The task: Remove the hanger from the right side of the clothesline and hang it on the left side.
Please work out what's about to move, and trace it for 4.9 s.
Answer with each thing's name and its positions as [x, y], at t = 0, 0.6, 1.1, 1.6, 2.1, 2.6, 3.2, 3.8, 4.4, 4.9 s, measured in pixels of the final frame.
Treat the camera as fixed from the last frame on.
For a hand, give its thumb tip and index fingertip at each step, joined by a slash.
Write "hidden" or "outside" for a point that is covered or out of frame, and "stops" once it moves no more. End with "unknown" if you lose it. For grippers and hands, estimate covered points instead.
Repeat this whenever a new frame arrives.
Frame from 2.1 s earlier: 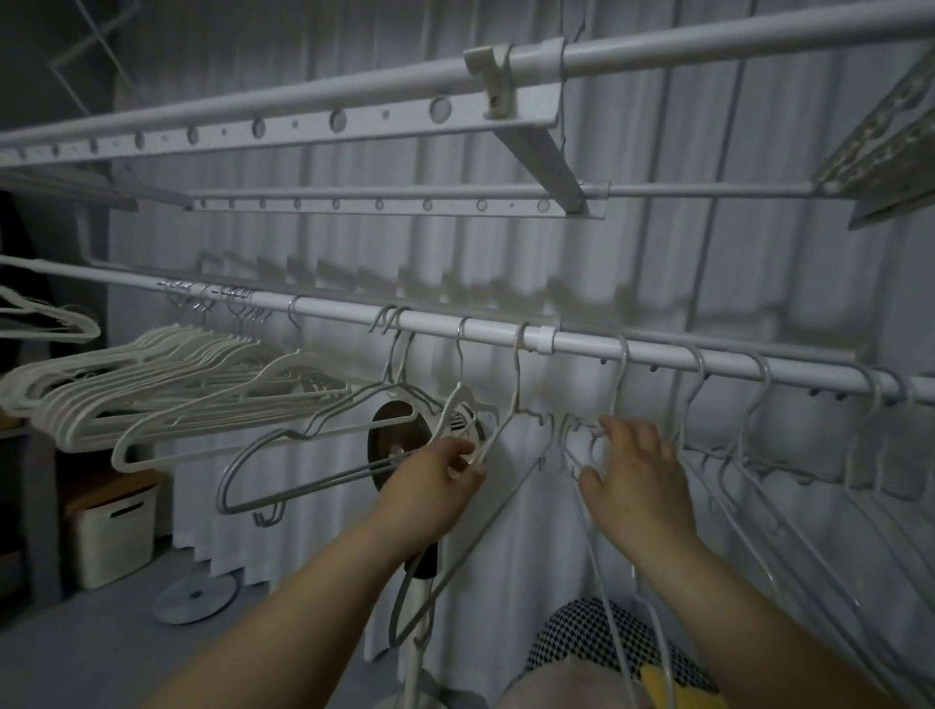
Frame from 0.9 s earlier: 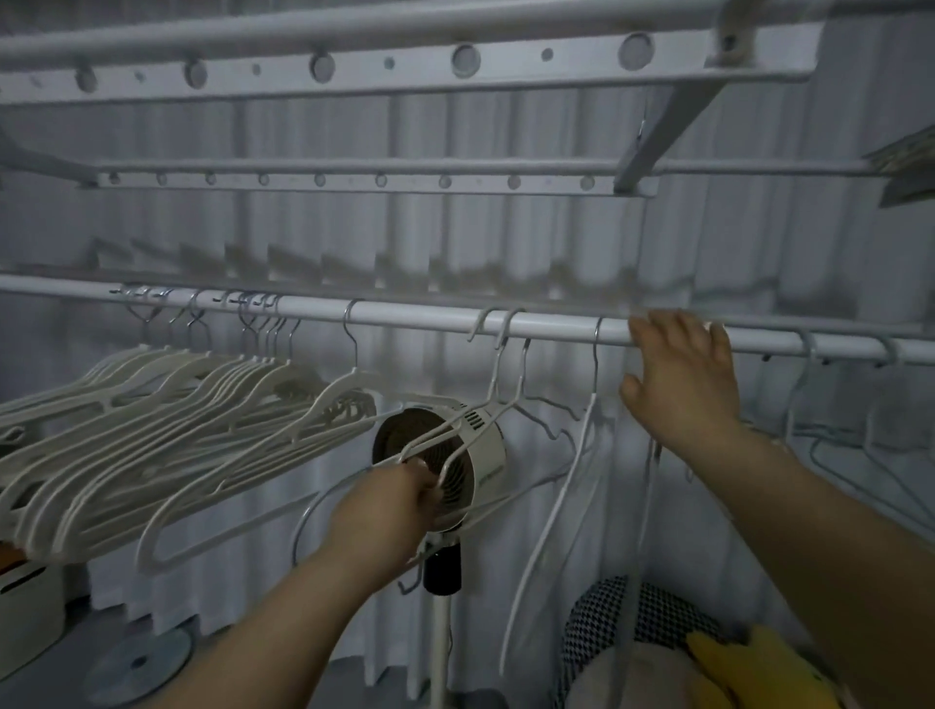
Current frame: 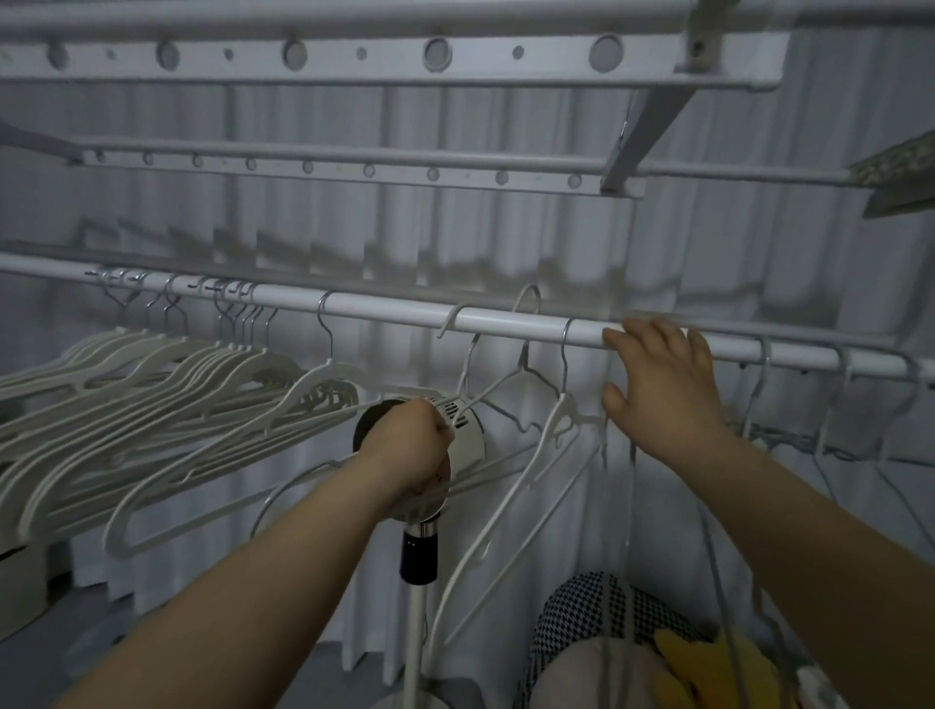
gray metal hanger: [489, 424] [381, 600] outside outside outside outside [496, 531] [510, 477] [520, 481] [520, 481]
gray metal hanger: [438, 453] [438, 453] [438, 453] [438, 453] [438, 453] [438, 453] [438, 453] [438, 453] [439, 472] [422, 480]
white plastic hanger: [533, 482] [533, 482] [533, 482] [533, 482] [533, 482] [533, 482] [584, 491] [599, 490] [602, 479] [589, 488]
left hand: [441, 427]/[441, 457] [281, 617]/[293, 635] outside unknown
right hand: [600, 376]/[600, 318] [445, 441]/[423, 392] [196, 613]/[211, 632] outside outside [545, 546]/[531, 497] [578, 463]/[576, 416] [584, 465]/[577, 402] [566, 425]/[575, 378] [533, 447]/[544, 381]

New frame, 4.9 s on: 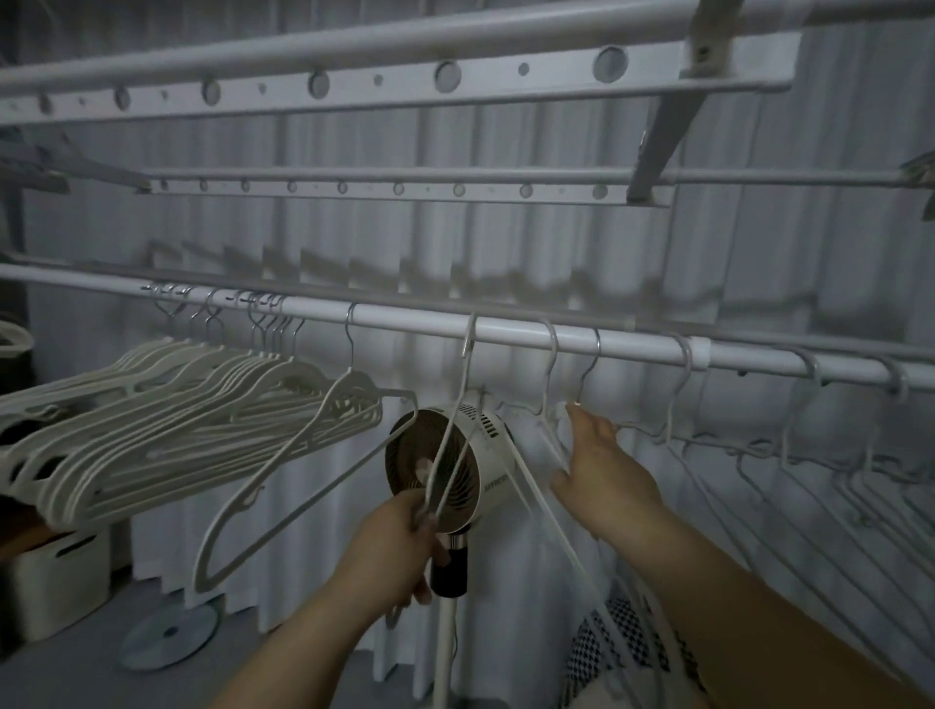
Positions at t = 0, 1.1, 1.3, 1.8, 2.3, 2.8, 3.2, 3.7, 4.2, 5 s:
gray metal hanger: [438, 490] [375, 481] [355, 493] [334, 563] outside outside outside [203, 622] [384, 498] [469, 498]
white plastic hanger: [606, 504] [614, 497] [606, 505] [553, 485] stops
left hand: [431, 508]/[441, 490] [331, 481]/[346, 475] [307, 494]/[321, 485] [203, 569]/[225, 579] unknown
right hand: [548, 459]/[561, 392] [512, 441]/[511, 385] [518, 516]/[512, 442] [475, 491]/[475, 405] [48, 566]/[41, 601] outside [50, 607]/[11, 598] [373, 459]/[383, 425] [523, 375]/[540, 315] [528, 367]/[532, 313]

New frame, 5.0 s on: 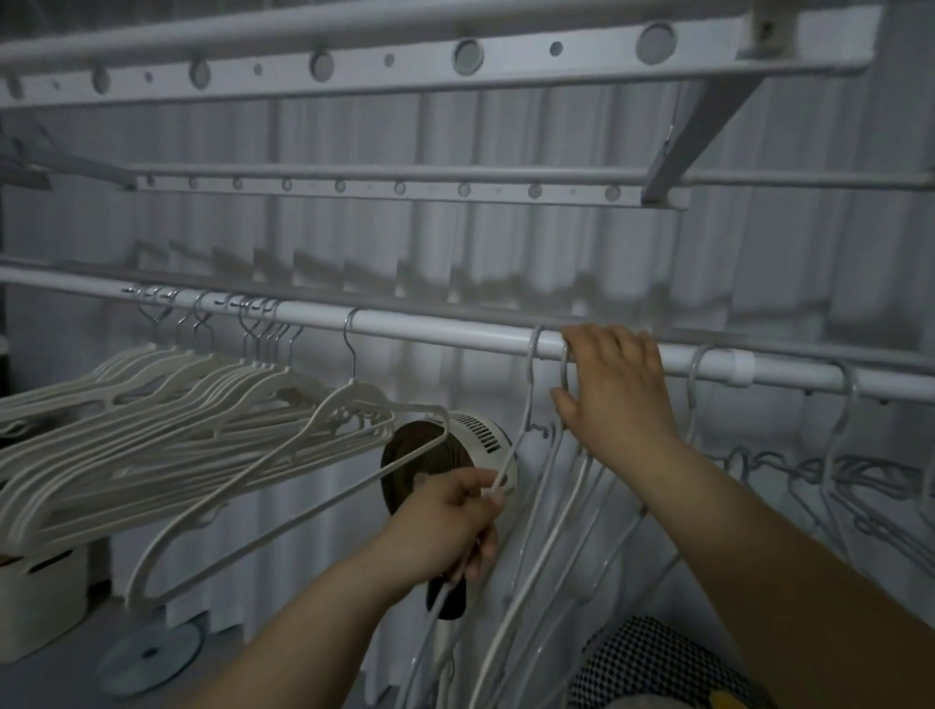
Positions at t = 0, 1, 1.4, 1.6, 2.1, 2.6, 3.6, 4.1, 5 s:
gray metal hanger: [489, 526] [552, 491] stops
white plastic hanger: [314, 468] [300, 472] [296, 471] [296, 471] [296, 471] [296, 471] [296, 471] [296, 471] [291, 453]
white plastic hanger: hidden [189, 428] [201, 421] [186, 420] [253, 444] [155, 544] outside outside [61, 497]
left hand: [502, 483]/[519, 481] [143, 435]/[154, 396] [128, 467]/[129, 469] [131, 430]/[137, 438] [224, 409]/[225, 420] [94, 496]/[97, 514] outside outside [117, 475]/[154, 453]
right hand: [552, 380]/[557, 321] [314, 350]/[332, 295] [351, 358]/[344, 297] [365, 358]/[354, 297] [379, 375]/[379, 318] [289, 397]/[287, 368] outside outside [257, 447]/[279, 450]

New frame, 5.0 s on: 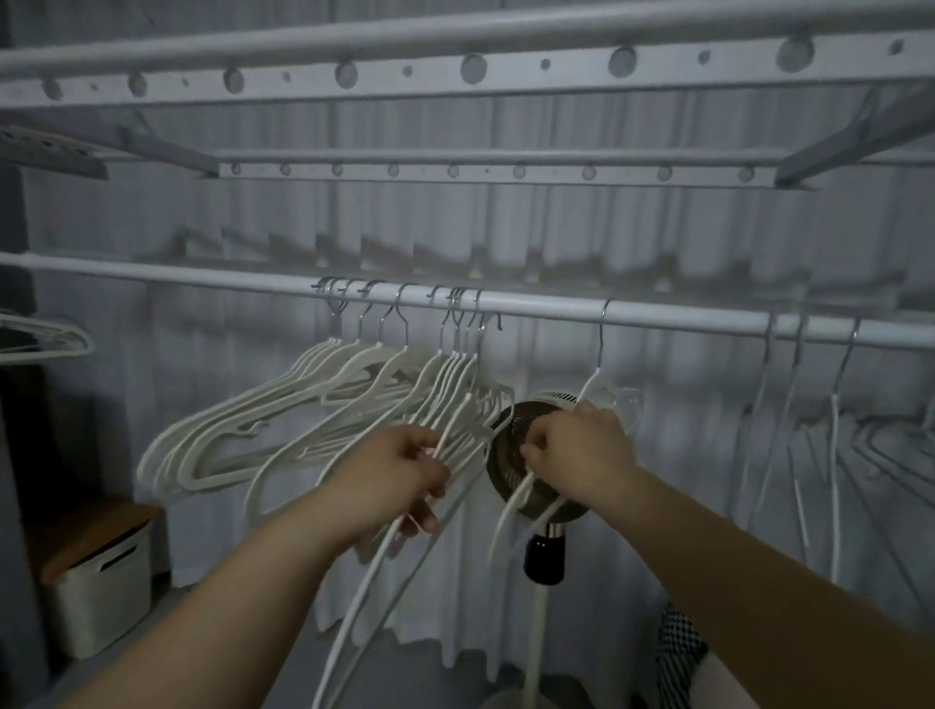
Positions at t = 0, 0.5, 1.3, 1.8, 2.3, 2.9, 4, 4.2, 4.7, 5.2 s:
white plastic hanger: [570, 439] [634, 441] [681, 448] [676, 456] [642, 452] stops
white plastic hanger: [431, 490] [515, 398] [577, 420] [558, 454] stops
white plastic hanger: hidden hidden hidden [453, 417] [437, 415] [456, 421] [450, 507] [407, 539] outside outside
left hand: [442, 467]/[457, 445] [508, 394]/[526, 380] [575, 403]/[592, 400] [489, 380]/[479, 363] [388, 419]/[398, 388] [391, 409]/[379, 413] [378, 477]/[371, 503] [305, 514]/[291, 537] [48, 678]/[76, 592] outside
right hand: [520, 434]/[521, 436] [613, 392]/[612, 362] [658, 403]/[650, 378] [638, 372]/[635, 341] [593, 341]/[591, 290] [619, 339]/[608, 288] [526, 378]/[513, 330] [468, 440]/[468, 434] [291, 553]/[308, 595] [315, 511]/[295, 553]

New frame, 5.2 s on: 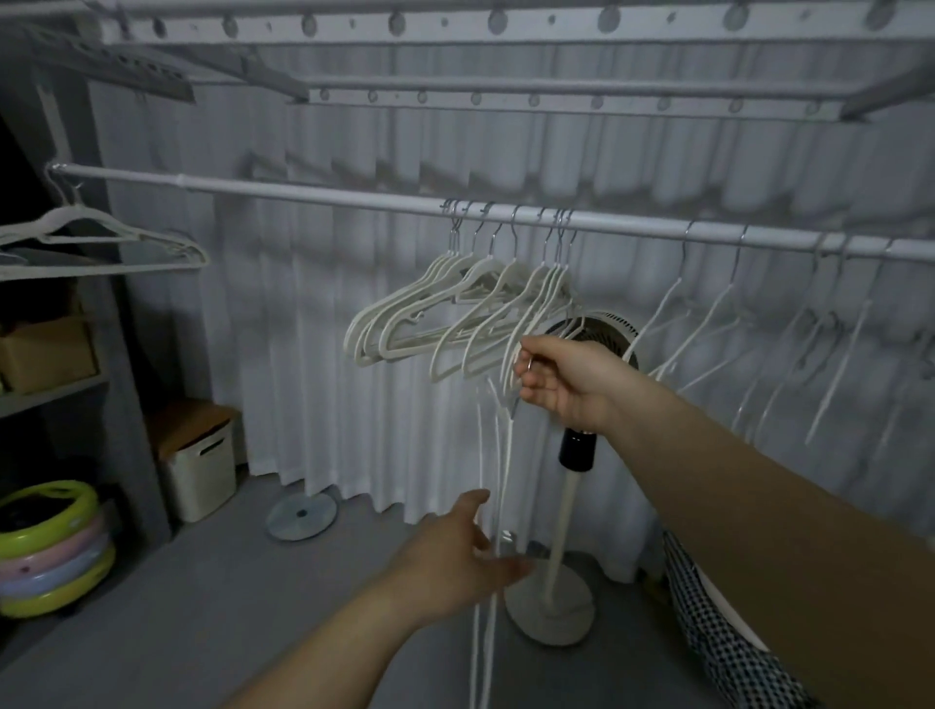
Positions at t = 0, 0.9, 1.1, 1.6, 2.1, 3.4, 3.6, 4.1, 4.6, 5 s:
white plastic hanger: [657, 329] [657, 329] [657, 329] [657, 329] [653, 329] [683, 342] stops
white plastic hanger: [494, 526] [532, 406] [518, 412] [446, 452] [520, 402] [617, 337] [622, 332] [646, 345] stops
white plastic hanger: hidden hidden hidden hidden hidden hidden [563, 306] [544, 308] [546, 307] [578, 301]
left hand: [535, 551]/[493, 479] [527, 390]/[543, 384] [511, 403]/[529, 396] [416, 452]/[443, 439] [516, 391]/[535, 383] [642, 317]/[643, 314] [620, 293]/[613, 286] [526, 308]/[522, 295] [527, 297]/[514, 301] [557, 285]/[547, 289]
right hand: [512, 339]/[518, 353] [593, 319]/[584, 323] [568, 333]/[556, 331] [515, 349]/[501, 308] [602, 364]/[589, 358] [670, 251]/[676, 216] [640, 249]/[649, 206] [652, 252]/[648, 218] [668, 253]/[664, 219] [675, 261]/[672, 233]

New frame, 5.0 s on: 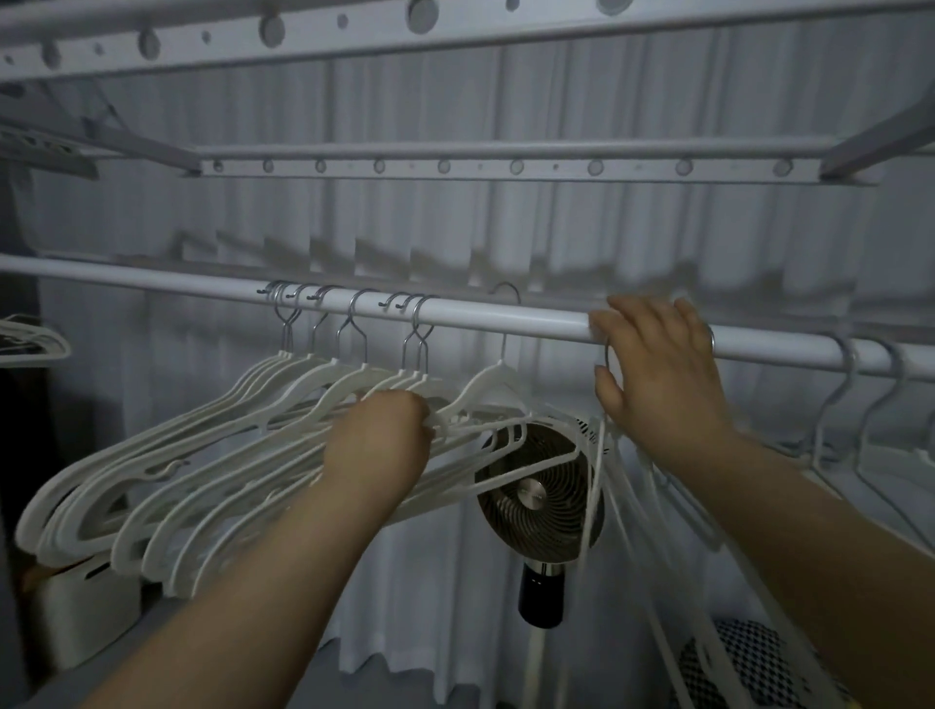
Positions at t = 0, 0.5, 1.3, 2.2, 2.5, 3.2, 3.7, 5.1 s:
white plastic hanger: [453, 439] [389, 589] hidden outside [279, 651] [487, 473] [516, 485] [492, 484]
left hand: [425, 411]/[416, 414] [336, 547]/[323, 581] outside outside [219, 673]/[233, 700] [471, 467]/[494, 489] [524, 475]/[532, 471] [381, 477]/[362, 454]
right hand: [605, 376]/[599, 332] [480, 429]/[478, 350] outside [242, 462]/[211, 489] [517, 422]/[518, 362] [596, 369]/[598, 296] [593, 370]/[592, 301] [406, 377]/[409, 386]

